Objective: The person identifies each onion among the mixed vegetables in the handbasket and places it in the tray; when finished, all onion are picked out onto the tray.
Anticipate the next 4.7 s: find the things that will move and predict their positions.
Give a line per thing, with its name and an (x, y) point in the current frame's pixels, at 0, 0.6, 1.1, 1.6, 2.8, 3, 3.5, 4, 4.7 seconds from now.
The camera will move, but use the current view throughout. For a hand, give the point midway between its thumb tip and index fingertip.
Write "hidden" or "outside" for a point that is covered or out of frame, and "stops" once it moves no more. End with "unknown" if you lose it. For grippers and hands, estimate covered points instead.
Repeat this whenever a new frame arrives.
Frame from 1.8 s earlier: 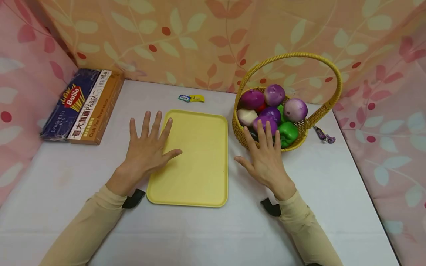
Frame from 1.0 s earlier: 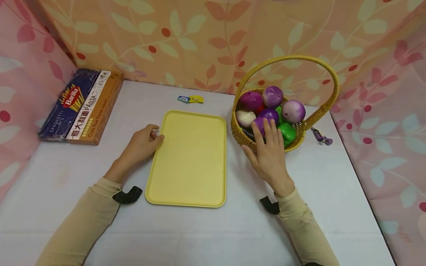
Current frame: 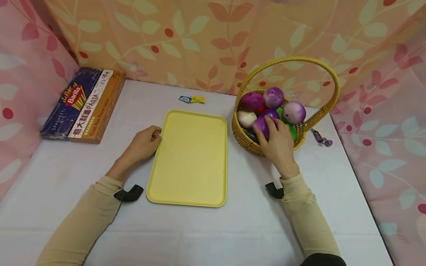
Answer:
large purple onion: (263, 126) (221, 169) (212, 191) stops
purple onion with pale base: (294, 112) (294, 112) (294, 112) (294, 112) (291, 112) (291, 112) (229, 147) (216, 162) (216, 164)
right hand: (261, 124) (221, 170) (211, 195) (208, 198) (293, 109) (292, 108) (230, 148) (213, 166) (215, 171)

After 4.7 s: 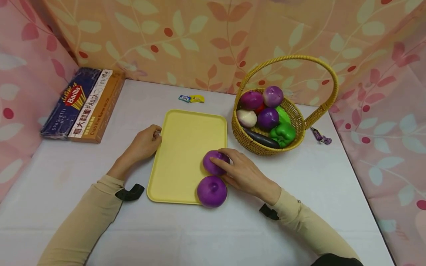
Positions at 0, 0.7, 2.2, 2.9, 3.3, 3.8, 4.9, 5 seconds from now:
small magenta onion: (252, 100) (252, 100) (227, 127) (214, 139) stops
large white onion with purple base: (273, 96) (273, 96) (273, 96) (273, 96) (273, 96) (271, 96) (238, 134) (221, 152)
right hand: (215, 169) (229, 153) (225, 126) (212, 139) (215, 136) (266, 84) (235, 134) (218, 152)

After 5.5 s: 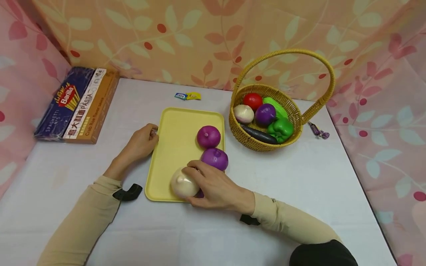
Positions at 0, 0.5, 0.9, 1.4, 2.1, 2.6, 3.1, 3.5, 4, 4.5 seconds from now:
dark purple onion: (266, 114) (266, 114) (266, 114) (264, 115) (263, 107) (197, 145) (187, 157) stops
right hand: (184, 186) (182, 186) (200, 157) (265, 106) (262, 106) (196, 146) (184, 158) (185, 160) (187, 157) (242, 105)

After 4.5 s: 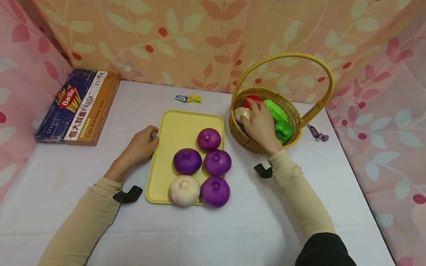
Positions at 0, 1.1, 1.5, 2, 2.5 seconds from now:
small white onion: (243, 115) (199, 125) (187, 136) stops
right hand: (242, 107) (199, 127) (185, 139) stops

